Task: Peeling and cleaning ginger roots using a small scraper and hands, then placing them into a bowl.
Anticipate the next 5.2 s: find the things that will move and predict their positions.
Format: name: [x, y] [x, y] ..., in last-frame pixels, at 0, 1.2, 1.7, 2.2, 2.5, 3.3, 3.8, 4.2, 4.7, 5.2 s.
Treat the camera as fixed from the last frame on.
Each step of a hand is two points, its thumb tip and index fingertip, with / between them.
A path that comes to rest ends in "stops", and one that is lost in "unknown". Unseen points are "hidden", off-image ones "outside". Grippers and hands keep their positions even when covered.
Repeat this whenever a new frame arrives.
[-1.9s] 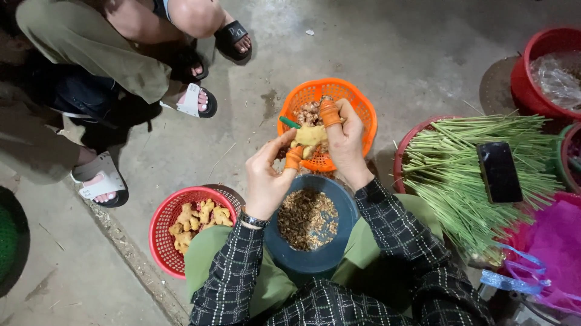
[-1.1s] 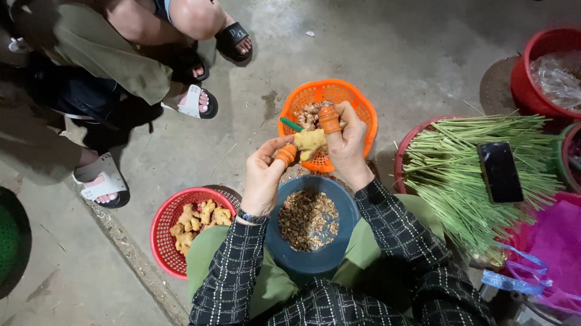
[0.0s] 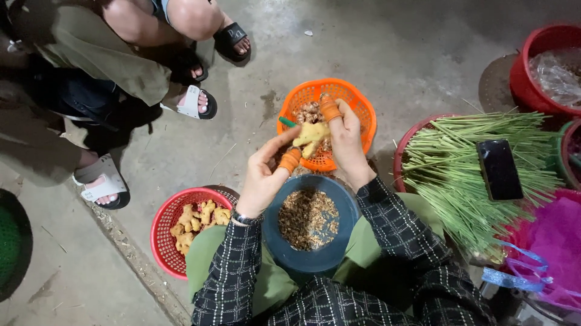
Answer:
left hand: [299, 154]/[298, 127] [295, 157]/[301, 137] [290, 152]/[293, 140] [302, 153]/[296, 139] [296, 161]/[297, 141] [301, 160]/[298, 141] [302, 151]/[302, 141] [301, 155]/[301, 146] [298, 162]/[305, 149] [301, 161]/[308, 146]
right hand: [331, 102]/[322, 114] [319, 106]/[313, 127] [327, 110]/[324, 112] [314, 118]/[317, 133] [316, 115]/[319, 133] [331, 109]/[326, 124] [330, 110]/[325, 123] [332, 113]/[328, 124] [328, 115]/[330, 134] [334, 114]/[331, 128]

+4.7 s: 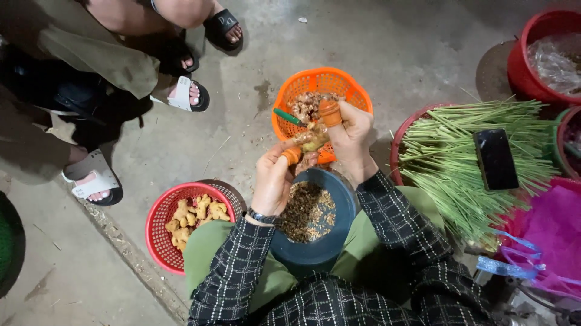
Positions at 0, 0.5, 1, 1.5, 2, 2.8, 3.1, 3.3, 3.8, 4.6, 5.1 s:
knobby partly peeled ginger root: [310, 139] [315, 137] [315, 135] [315, 134] [318, 133] [316, 137] [318, 136] [306, 126] [295, 129] [306, 142] [306, 134]
left hand: [294, 155]/[301, 143] [297, 155]/[304, 139] [295, 153]/[298, 141] [295, 155]/[296, 137] [297, 151]/[302, 135] [296, 160]/[303, 141] [302, 148]/[304, 137] [291, 142]/[291, 131] [273, 131]/[269, 114] [293, 141]/[293, 119] [294, 142]/[297, 119]
right hand: [324, 107]/[326, 127] [330, 106]/[327, 121] [332, 101]/[328, 117] [333, 101]/[328, 119] [337, 99]/[330, 114] [332, 102]/[329, 119] [332, 98]/[321, 114] [306, 120]/[300, 104] [291, 144]/[294, 122] [310, 134]/[294, 133] [310, 123]/[295, 131]

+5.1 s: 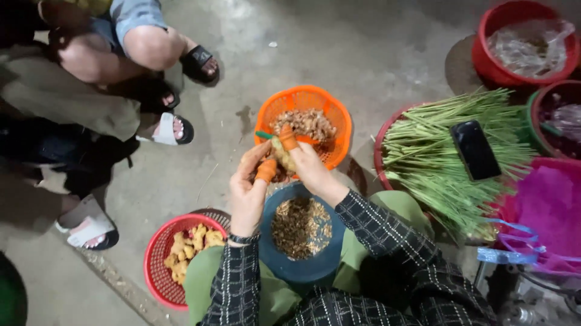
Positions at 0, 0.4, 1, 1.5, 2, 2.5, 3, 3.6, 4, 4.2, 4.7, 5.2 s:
knobby partly peeled ginger root: [282, 155] [284, 156] [284, 153] [288, 150] [290, 154] [292, 152] [291, 150] [296, 145] stops
left hand: [270, 165]/[270, 143] [271, 162]/[271, 146] [279, 163]/[272, 144] [283, 171]/[274, 143] [278, 174]/[274, 142] [283, 175]/[278, 141] [285, 170]/[288, 162] [285, 174]/[284, 157] [282, 174]/[285, 155] [283, 172]/[285, 160] [285, 174]/[282, 154] [284, 171]/[286, 156]
right hand: [286, 143]/[273, 153] [284, 138]/[269, 152] [283, 131]/[273, 152] [290, 131]/[272, 137] [294, 138]/[278, 143] [297, 136]/[287, 138] [297, 132]/[282, 137] [304, 127]/[293, 125] [307, 124]/[286, 135] [303, 128]/[287, 134] [306, 129]/[298, 126] [305, 124]/[286, 136]

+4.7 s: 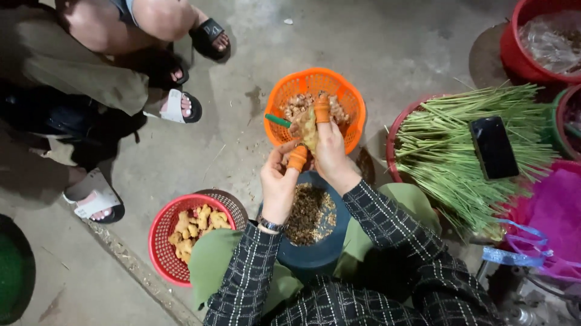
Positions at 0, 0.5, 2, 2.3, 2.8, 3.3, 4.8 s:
knobby partly peeled ginger root: [307, 129] [310, 132] [279, 168] [259, 166] [266, 165] [263, 161] [284, 150]
left hand: [296, 161]/[293, 139] [295, 157]/[298, 142] [250, 145]/[279, 153] [225, 143]/[257, 159] [225, 146]/[263, 154] [221, 146]/[258, 154] [272, 154]/[279, 146]
right hand: [321, 115]/[311, 111] [320, 109]/[299, 121] [280, 132]/[268, 141] [277, 161]/[270, 153] [277, 166]/[272, 149] [272, 173]/[268, 150] [293, 134]/[300, 150]

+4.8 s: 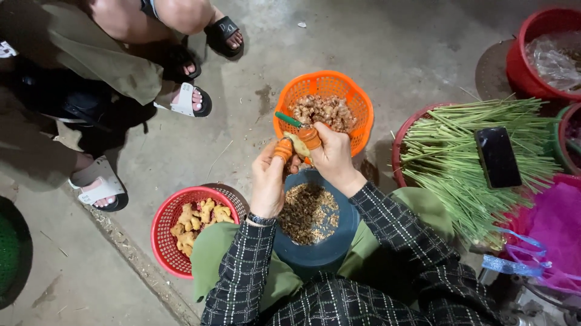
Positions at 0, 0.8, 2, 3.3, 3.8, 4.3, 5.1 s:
knobby partly peeled ginger root: [299, 146] [304, 137] [304, 133] hidden hidden [222, 152] [246, 160]
left hand: [286, 148]/[293, 141] [290, 154]/[298, 140] [298, 159]/[296, 138] unknown
right hand: [308, 130]/[314, 146] [316, 122]/[315, 135] [320, 119]/[317, 132] [341, 109]/[328, 95] [290, 153]/[285, 151] [290, 155]/[281, 146] [295, 169]/[275, 144]

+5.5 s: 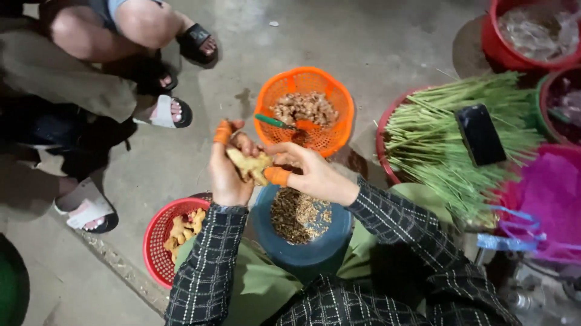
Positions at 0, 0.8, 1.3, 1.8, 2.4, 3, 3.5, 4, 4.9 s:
knobby partly peeled ginger root: [250, 166] [254, 165] [258, 165] [255, 162] [264, 155] [255, 158] [260, 161] stops
left hand: [218, 128]/[240, 122] [223, 128]/[244, 120] [229, 128]/[248, 120] [226, 130]/[248, 120] [228, 125]/[268, 126] [212, 125]/[249, 131] [225, 133]/[263, 131] [228, 133]/[264, 118] [222, 134]/[260, 119]
right hand: [270, 174]/[262, 149] [282, 173]/[265, 152] [283, 169]/[267, 155] [279, 166]/[268, 150] [294, 152]/[277, 133] [280, 167]/[273, 147] [279, 161]/[276, 144] [277, 163]/[281, 152] [294, 165]/[274, 141]

